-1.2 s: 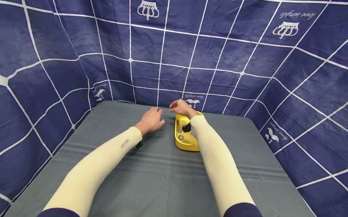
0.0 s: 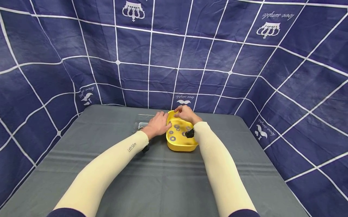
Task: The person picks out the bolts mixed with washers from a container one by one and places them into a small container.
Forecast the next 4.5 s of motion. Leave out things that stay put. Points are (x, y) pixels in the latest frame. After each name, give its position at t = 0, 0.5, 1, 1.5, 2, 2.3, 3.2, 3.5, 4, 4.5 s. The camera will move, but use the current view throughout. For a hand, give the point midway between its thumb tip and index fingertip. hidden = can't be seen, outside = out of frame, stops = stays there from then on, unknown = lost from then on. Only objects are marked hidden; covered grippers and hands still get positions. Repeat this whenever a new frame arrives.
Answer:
right hand: (172, 114) (177, 116) (176, 116) (174, 120) (170, 124) stops

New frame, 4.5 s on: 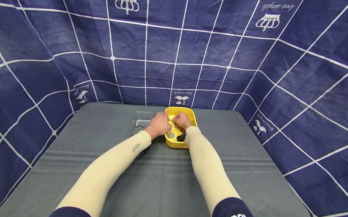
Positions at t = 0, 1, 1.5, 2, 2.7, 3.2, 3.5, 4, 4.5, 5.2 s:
small silver bolt: (171, 120) (174, 119) (174, 117) (175, 115) (169, 110) (163, 108) (158, 108) (150, 108) (144, 109) (139, 111)
left hand: (165, 119) (166, 119) (166, 119) (165, 118) (159, 114) (153, 114) (147, 114) (140, 115) (132, 116) (130, 118)
right hand: (170, 122) (174, 121) (173, 118) (174, 115) (168, 111) (163, 108) (157, 108) (149, 109) (144, 109) (139, 111)

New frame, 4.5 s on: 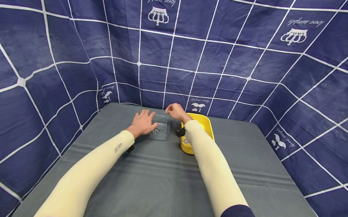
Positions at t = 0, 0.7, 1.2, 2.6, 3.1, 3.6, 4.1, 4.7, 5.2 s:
left hand: (153, 118) (151, 120) (152, 120) (152, 121) (151, 121) (157, 119) (164, 119) (172, 119) (178, 119)
right hand: (163, 112) (159, 114) (158, 114) (158, 116) (160, 114) (167, 112) (175, 113) (184, 114) (189, 116)

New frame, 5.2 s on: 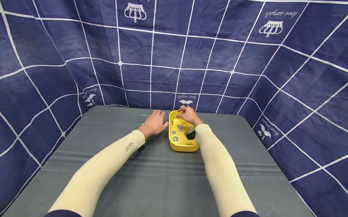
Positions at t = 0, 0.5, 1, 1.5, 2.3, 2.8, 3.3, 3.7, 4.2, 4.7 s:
left hand: (164, 118) (170, 119) (172, 121) stops
right hand: (175, 114) (178, 116) (179, 117) (178, 118) (172, 123) (172, 125) (172, 125) (173, 125) stops

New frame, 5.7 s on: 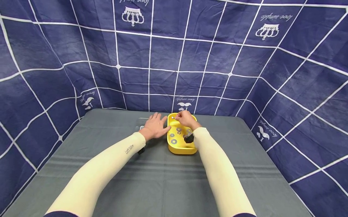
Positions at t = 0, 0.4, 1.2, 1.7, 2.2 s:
small silver bolt: (174, 118) (169, 115) (154, 113) (148, 113) (143, 115)
right hand: (174, 120) (169, 116) (155, 115) (148, 114) (144, 116)

